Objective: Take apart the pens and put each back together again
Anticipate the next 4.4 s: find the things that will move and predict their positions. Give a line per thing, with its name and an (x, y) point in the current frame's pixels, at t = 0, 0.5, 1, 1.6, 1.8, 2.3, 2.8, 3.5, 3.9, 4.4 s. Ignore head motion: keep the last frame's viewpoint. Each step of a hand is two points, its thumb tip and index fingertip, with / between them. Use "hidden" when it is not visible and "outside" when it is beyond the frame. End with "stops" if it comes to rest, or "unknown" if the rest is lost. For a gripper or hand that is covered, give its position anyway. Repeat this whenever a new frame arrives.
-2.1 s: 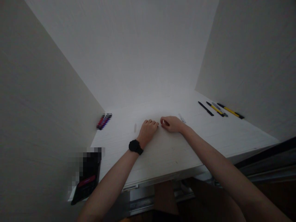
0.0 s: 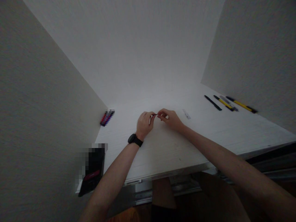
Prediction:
clear gray pen barrel: (186, 114) (186, 114) (186, 114) (174, 115) (170, 115) (161, 116) (159, 119) (165, 115) (168, 113) (168, 112)
thin black ink refill: (152, 123) (152, 123) (152, 123) (152, 123) (152, 123) (152, 123) (152, 123) (152, 123) (161, 122) (154, 112)
small pen clicker piece: (158, 115) (157, 116) (156, 116) (152, 111) (151, 110) (150, 112) (154, 116) hidden hidden hidden
left hand: (155, 116)/(155, 115) (155, 116)/(155, 115) (157, 117)/(157, 114) (150, 113)/(153, 111) (150, 113)/(153, 110) (150, 112)/(150, 111) (153, 114)/(153, 115) (155, 118)/(151, 122) (159, 123)/(157, 125) (151, 114)/(153, 116)
right hand: (157, 116)/(158, 116) (157, 116)/(157, 116) (156, 117)/(159, 113) (177, 106)/(178, 106) (178, 109)/(179, 111) (159, 115)/(157, 115) (156, 119)/(155, 120) (161, 112)/(160, 112) (165, 107)/(165, 108) (165, 106)/(165, 107)

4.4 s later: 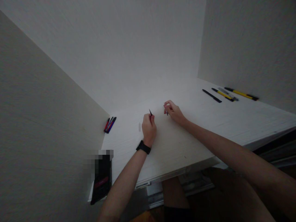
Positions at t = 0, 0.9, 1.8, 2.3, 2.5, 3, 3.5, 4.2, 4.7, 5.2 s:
clear gray pen barrel: (166, 111) (161, 117) (163, 115) (165, 115) (166, 114) (167, 112) (163, 114) (161, 118) stops
thin black ink refill: (151, 114) (145, 114) (159, 106) (161, 104) (163, 103) (165, 101) (158, 104) (151, 117) stops
left hand: (151, 116)/(153, 118) (146, 114)/(148, 115) (148, 122)/(149, 122) (140, 120)/(142, 118) (131, 120)/(133, 118) (144, 125)/(143, 125) (149, 117)/(151, 118) (137, 115)/(139, 115) (140, 115)/(142, 115) (144, 116)/(146, 116)
right hand: (164, 106)/(163, 106) (158, 119)/(158, 120) (161, 111)/(160, 113) (161, 109)/(161, 112) (162, 108)/(162, 111) (162, 107)/(163, 110) (160, 110)/(161, 112) (156, 119)/(157, 121) (156, 120)/(156, 122) (156, 118)/(156, 118)

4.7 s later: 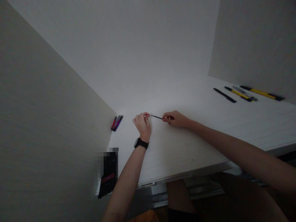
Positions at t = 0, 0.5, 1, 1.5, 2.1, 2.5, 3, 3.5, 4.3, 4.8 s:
thin black ink refill: (157, 117) (157, 116) (159, 111) (159, 110) (159, 110) (158, 115) (157, 117) (158, 116) (160, 115) (161, 116)
clear pen tip section: hidden hidden hidden (150, 119) (148, 116) (142, 117) (147, 116) (150, 115) (154, 117) (155, 117)
left hand: (146, 114)/(148, 115) (150, 115)/(153, 116) (149, 119)/(146, 119) (151, 119)/(151, 118) (145, 114)/(148, 112) (142, 114)/(142, 114) (143, 115)/(143, 115) (148, 114)/(147, 116) (156, 116)/(156, 115) (157, 116)/(157, 116)
right hand: (163, 120)/(163, 122) (163, 118)/(163, 118) (164, 115)/(164, 117) (165, 114)/(165, 116) (165, 114)/(165, 116) (164, 117)/(164, 118) (163, 119)/(163, 120) (163, 117)/(163, 118) (164, 115)/(166, 116) (164, 117)/(166, 115)

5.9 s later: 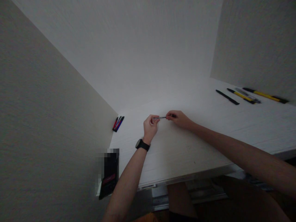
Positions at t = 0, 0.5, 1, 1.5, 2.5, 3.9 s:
clear gray pen barrel: (170, 117) (169, 117) (169, 117) (168, 118) (167, 118) (163, 119)
thin black ink refill: (162, 117) (162, 118) (162, 118) (162, 118) (160, 116) (156, 117)
left hand: (158, 118)/(158, 117) (158, 118)/(158, 117) (159, 118)/(158, 117) (160, 118)/(158, 117) (156, 115)/(155, 115) (149, 113)/(150, 115)
right hand: (165, 116)/(168, 119) (165, 117)/(167, 118) (165, 116)/(167, 121) (164, 119)/(167, 118) (164, 119)/(168, 117) (162, 122)/(160, 116)

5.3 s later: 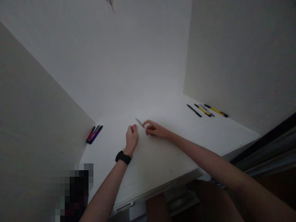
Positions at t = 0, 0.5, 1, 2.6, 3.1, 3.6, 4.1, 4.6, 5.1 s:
clear gray pen barrel: (144, 126) (198, 109) hidden (200, 112) stops
clear pen tip section: (138, 121) hidden hidden (196, 108) stops
purple pen barrel: (94, 137) (94, 137) (94, 137) hidden (137, 126) (138, 127) (146, 128) stops
black pen tip section: (100, 129) (100, 129) (100, 129) hidden (141, 120) (143, 123) (138, 122) stops
left hand: (135, 123)/(137, 129) (141, 129)/(138, 133) (141, 129)/(139, 132) unknown
right hand: (144, 132)/(142, 128) (202, 109)/(203, 111) (190, 106)/(190, 109) (153, 121)/(156, 124) (153, 122)/(156, 123) (146, 128)/(147, 127) (143, 129)/(144, 128) (144, 129)/(146, 130) (146, 127)/(147, 128)

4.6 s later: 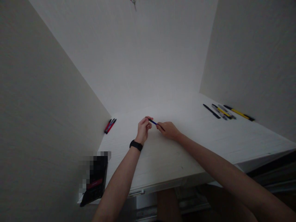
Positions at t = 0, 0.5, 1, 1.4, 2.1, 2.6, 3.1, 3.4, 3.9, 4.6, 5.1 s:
purple pen barrel: (158, 125) (158, 124) (159, 121) (158, 121) (159, 122) (160, 121) (161, 122) stops
black pen tip section: (151, 120) (151, 119) (150, 119) (150, 119) (151, 119) (152, 118) (148, 118) (143, 118) hidden hidden (144, 125)
left hand: (150, 117)/(151, 119) (150, 117)/(150, 117) (149, 116)/(150, 119) (150, 116)/(151, 117) (149, 116)/(151, 118) (153, 117)/(153, 117) (149, 116)/(148, 120) (142, 115)/(143, 119) (145, 125)/(145, 125) (147, 120)/(147, 118) (142, 120)/(145, 120)

